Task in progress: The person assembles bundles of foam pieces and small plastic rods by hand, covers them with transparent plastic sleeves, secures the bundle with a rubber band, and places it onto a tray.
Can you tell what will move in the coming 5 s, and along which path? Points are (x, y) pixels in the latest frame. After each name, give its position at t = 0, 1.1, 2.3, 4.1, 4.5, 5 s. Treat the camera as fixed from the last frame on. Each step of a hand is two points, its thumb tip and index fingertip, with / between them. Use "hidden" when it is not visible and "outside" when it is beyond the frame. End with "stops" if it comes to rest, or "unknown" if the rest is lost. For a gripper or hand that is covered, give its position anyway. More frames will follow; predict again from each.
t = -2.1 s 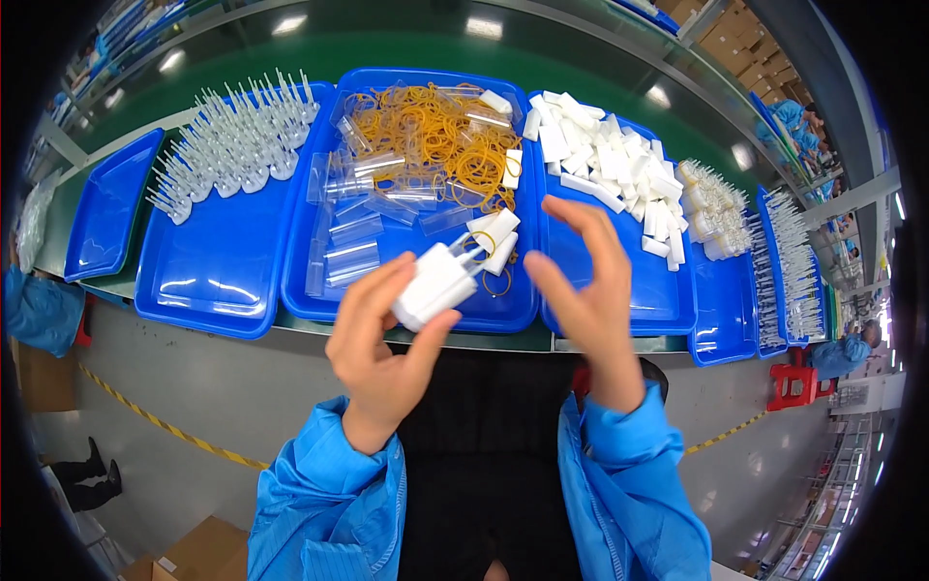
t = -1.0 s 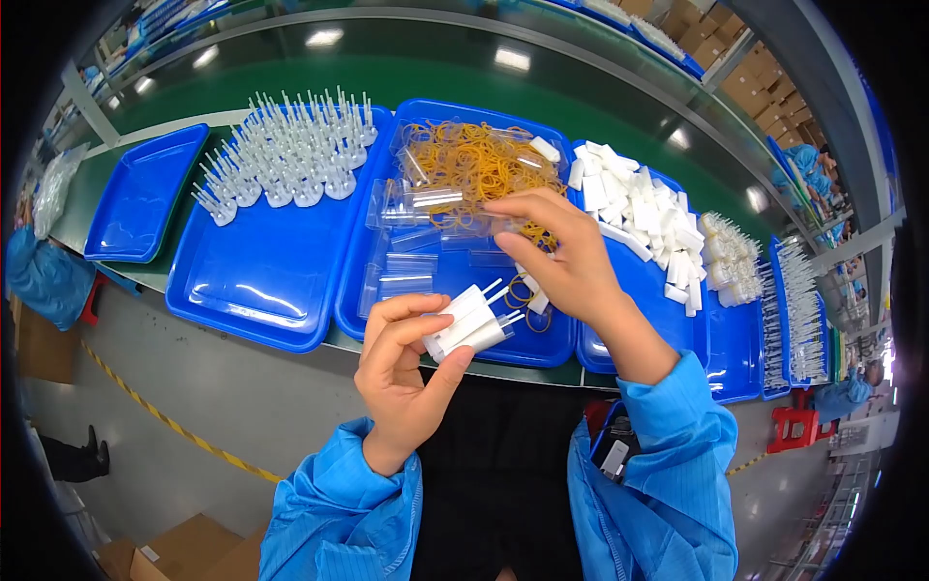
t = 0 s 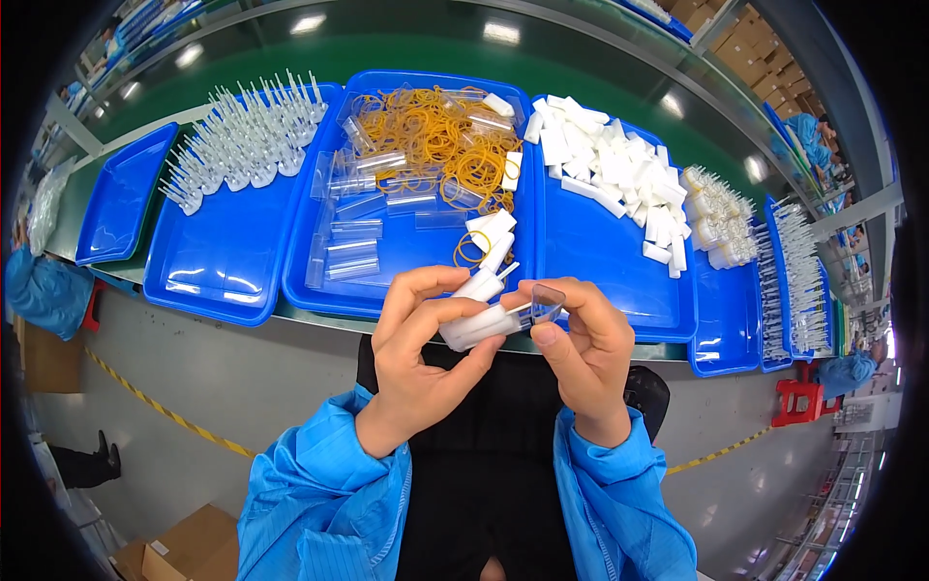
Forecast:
bundle of white foam and plastic rods: (478, 311) (471, 309) (498, 302) (421, 287) (445, 293) (454, 302)
clear plastic sleeve: (541, 304) (539, 312) (527, 281) hidden hidden hidden
clear plastic sleeve: (440, 219) (440, 219) (440, 219) (487, 285) (529, 300) (536, 296)
left hand: (490, 333)/(480, 301) (484, 332)/(482, 299) (508, 335)/(489, 286) (431, 315)/(397, 284) (449, 319)/(437, 287) (468, 322)/(458, 287)
right hand: (531, 328)/(526, 286) (557, 318)/(563, 287) (475, 328)/(546, 246) (493, 306)/(478, 261) (522, 324)/(513, 276) (542, 310)/(540, 273)

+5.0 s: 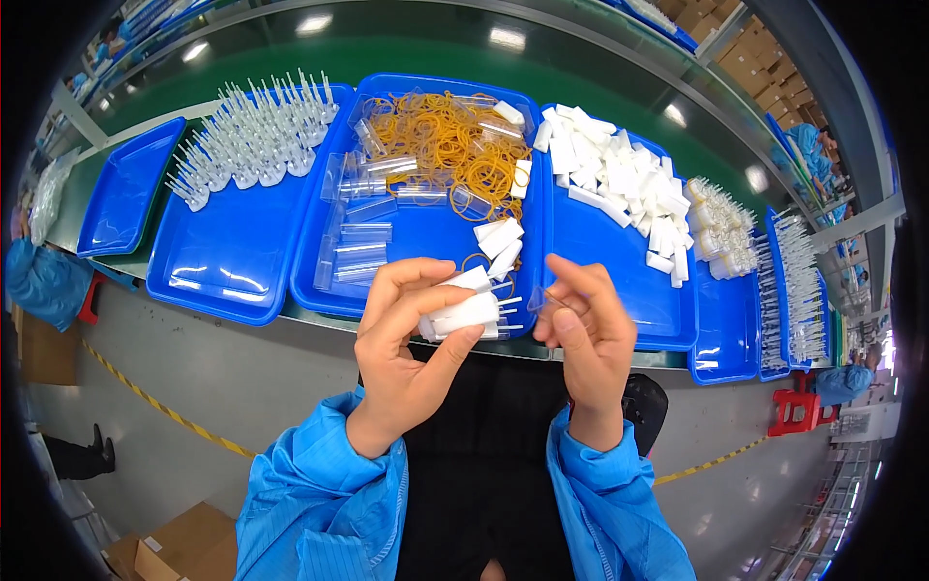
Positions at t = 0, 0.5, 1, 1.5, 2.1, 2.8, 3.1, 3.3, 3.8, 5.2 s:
bundle of white foam and plastic rods: (463, 306) (474, 308) (477, 310) (493, 306) (496, 292) (478, 293) (460, 290) (340, 265) (326, 267) (492, 304)
clear plastic sleeve: (544, 302) (557, 313) (549, 312) (543, 288) (527, 266) hidden hidden hidden hidden hidden
clear plastic sleeve: (421, 195) (421, 195) (421, 195) (421, 195) (421, 195) (421, 195) (421, 195) (421, 195) (406, 188) (555, 319)
left hand: (477, 326)/(468, 291) (487, 329)/(483, 296) (488, 334)/(491, 300) (499, 331)/(499, 287) (503, 322)/(476, 267) (485, 323)/(441, 267) (473, 322)/(432, 268) (352, 289)/(312, 243) (315, 282)/(299, 252) (501, 339)/(505, 311)
right hand: (549, 316)/(548, 280) (544, 317)/(555, 295) (540, 314)/(545, 296) (536, 299)/(560, 264) (473, 327)/(554, 246) (461, 325)/(512, 265) (443, 323)/(499, 258) (489, 272)/(506, 220) (424, 214)/(417, 193) (561, 330)/(546, 296)

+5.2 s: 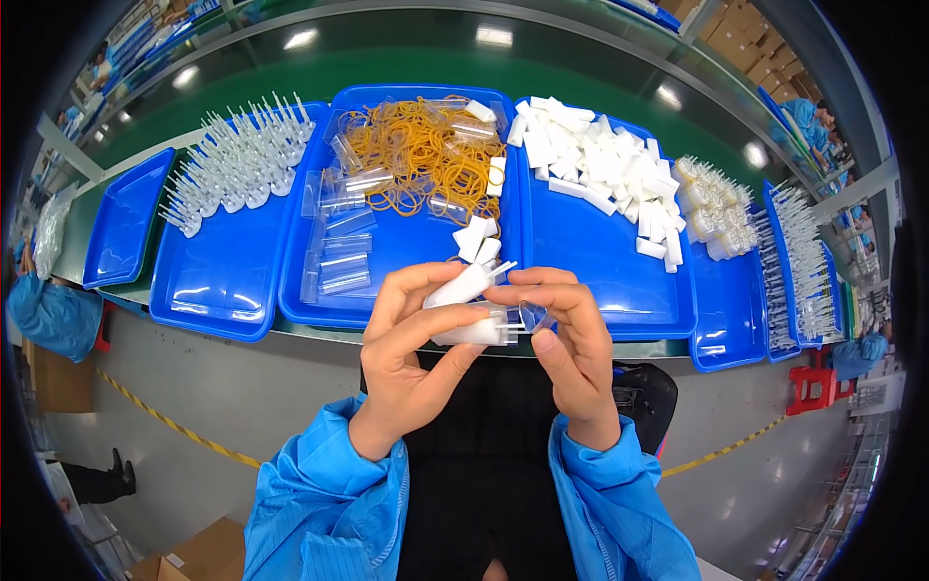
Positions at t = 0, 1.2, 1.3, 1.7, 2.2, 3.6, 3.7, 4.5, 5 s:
bundle of white foam and plastic rods: (467, 306) (468, 315) (468, 315) (486, 304) (485, 297) (370, 279) (376, 278) (426, 297) (437, 307)
clear plastic sleeve: (531, 317) (535, 317) (537, 319) (541, 282) (523, 268) hidden hidden hidden hidden
clear plastic sleeve: (447, 209) (447, 209) (447, 209) (447, 209) (447, 209) (447, 208) (451, 211) (520, 295) (504, 352)
left hand: (479, 340)/(480, 312) (482, 338)/(490, 311) (484, 338)/(493, 313) (486, 329)/(492, 280) (490, 320)/(458, 264) (399, 311)/(346, 262) (402, 311)/(351, 265) (436, 325)/(414, 302) (454, 325)/(442, 292)
right hand: (537, 328)/(520, 295) (536, 303)/(530, 304) (537, 302)/(531, 303) (516, 294)/(567, 243) (461, 327)/(543, 237) (453, 222)/(448, 195) (453, 223)/(445, 197) (544, 267)/(512, 227) (530, 334)/(509, 300)

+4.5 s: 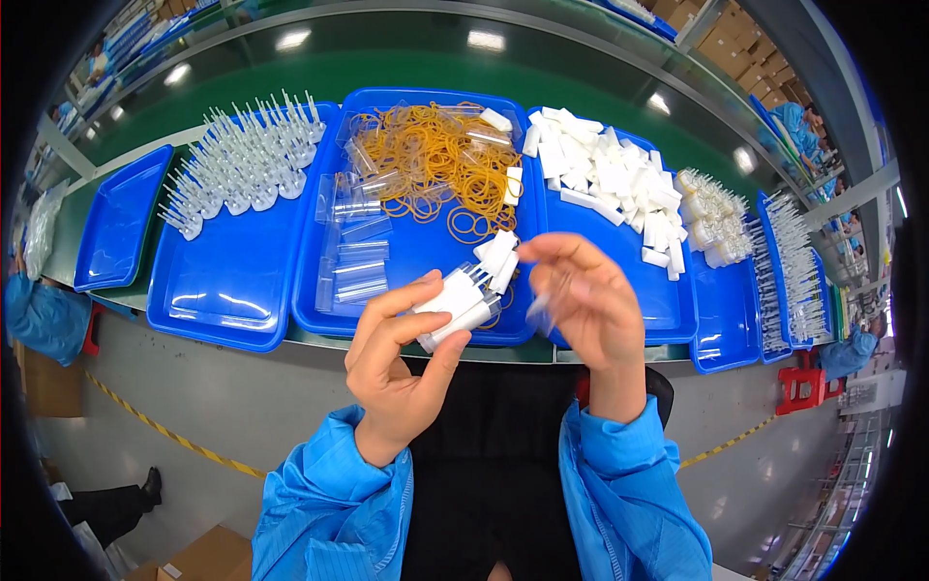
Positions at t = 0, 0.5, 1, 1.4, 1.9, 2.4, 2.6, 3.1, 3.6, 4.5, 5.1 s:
bundle of white foam and plastic rods: (456, 306) (465, 316) (476, 320) (475, 316) (475, 311) (495, 299) (511, 297) (503, 298) (527, 304) (505, 278) (374, 268)
clear plastic sleeve: (547, 305) (533, 359) (567, 310) (549, 311) (542, 306) (550, 275) (541, 267) (520, 270) hidden hidden hidden
left hand: (464, 334)/(444, 311) (482, 334)/(473, 301) (489, 342)/(484, 307) (487, 335)/(486, 302) (484, 333)/(488, 299) (506, 331)/(513, 282) (515, 326)/(501, 270) (519, 327)/(466, 267) (530, 350)/(488, 263) (503, 326)/(487, 235) (358, 277)/(366, 235)
right hand: (572, 279)/(539, 239) (557, 342)/(537, 310) (593, 310)/(591, 282) (577, 314)/(574, 289) (567, 309)/(567, 287) (534, 303)/(566, 251) (483, 323)/(559, 234) (483, 331)/(534, 248) (504, 359)/(543, 253) (503, 324)/(521, 234) (497, 170)/(496, 167)

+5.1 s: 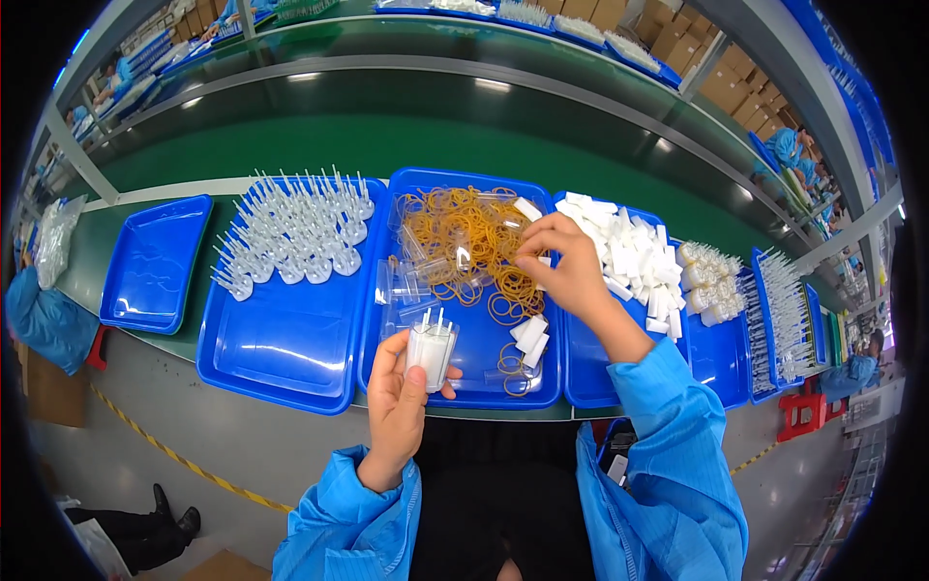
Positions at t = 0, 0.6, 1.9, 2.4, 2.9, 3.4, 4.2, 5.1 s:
bundle of white foam and plastic rods: (428, 354) (474, 362) (550, 388) (593, 391) (734, 343) (719, 315) stops
yellow rubber band: (520, 263) (511, 348) (546, 386) (582, 391) (730, 342) hidden hidden hidden
plastic base with thin rods: hidden hidden hidden hidden hidden hidden (241, 272) (563, 364)
white foam piece: (656, 325) (656, 325) (656, 325) (656, 325) (656, 325) (656, 325) (651, 331) (599, 393)
left hand: (420, 366)/(420, 326) (483, 371)/(473, 334) (534, 403)/(535, 373) (580, 416)/(571, 354) (582, 490)/(614, 443) (620, 562)/(634, 579) (267, 273)/(260, 273) (543, 376)/(549, 364)
right hand: (524, 260)/(523, 258) (517, 379)/(511, 307) (543, 407)/(550, 366) (576, 428)/(596, 352) (717, 339)/(733, 334) (727, 337)/(742, 328) (654, 340)/(661, 327) (604, 385)/(609, 370)

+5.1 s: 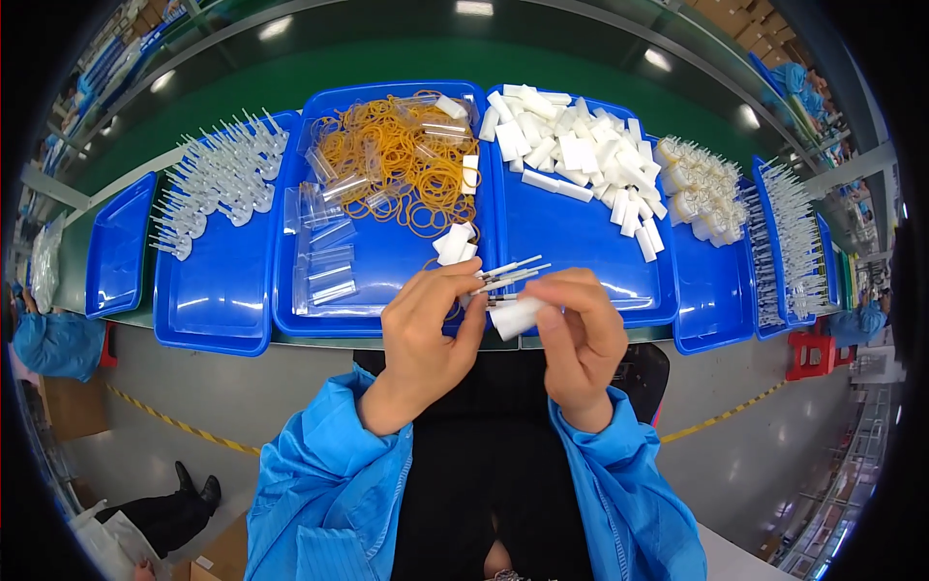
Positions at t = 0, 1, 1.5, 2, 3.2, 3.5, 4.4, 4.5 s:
plastic base with thin rods: (496, 277) (504, 284) (507, 294) (505, 301) (496, 294) (497, 298) (508, 304) (508, 310)
white foam piece: (517, 315) (507, 296) (508, 305) (501, 313) (497, 319) (493, 326) (504, 326) (516, 331)
white foam piece: (644, 244) (644, 244) (644, 244) (648, 245) (526, 298) (500, 300) (507, 312) (510, 317)
left hand: (473, 293)/(475, 277) (483, 309)/(481, 290) (491, 323)/(488, 285) (484, 315)/(488, 293) (476, 304)/(474, 294) (475, 306)/(478, 293) (480, 313)/(500, 289) (474, 305)/(495, 300)
right hand: (543, 304)/(544, 283) (523, 302)/(538, 281) (517, 320)/(522, 284) (647, 257)/(657, 242) (551, 296)/(561, 280) (523, 309)/(540, 286) (516, 326)/(516, 302) (520, 330)/(523, 299)

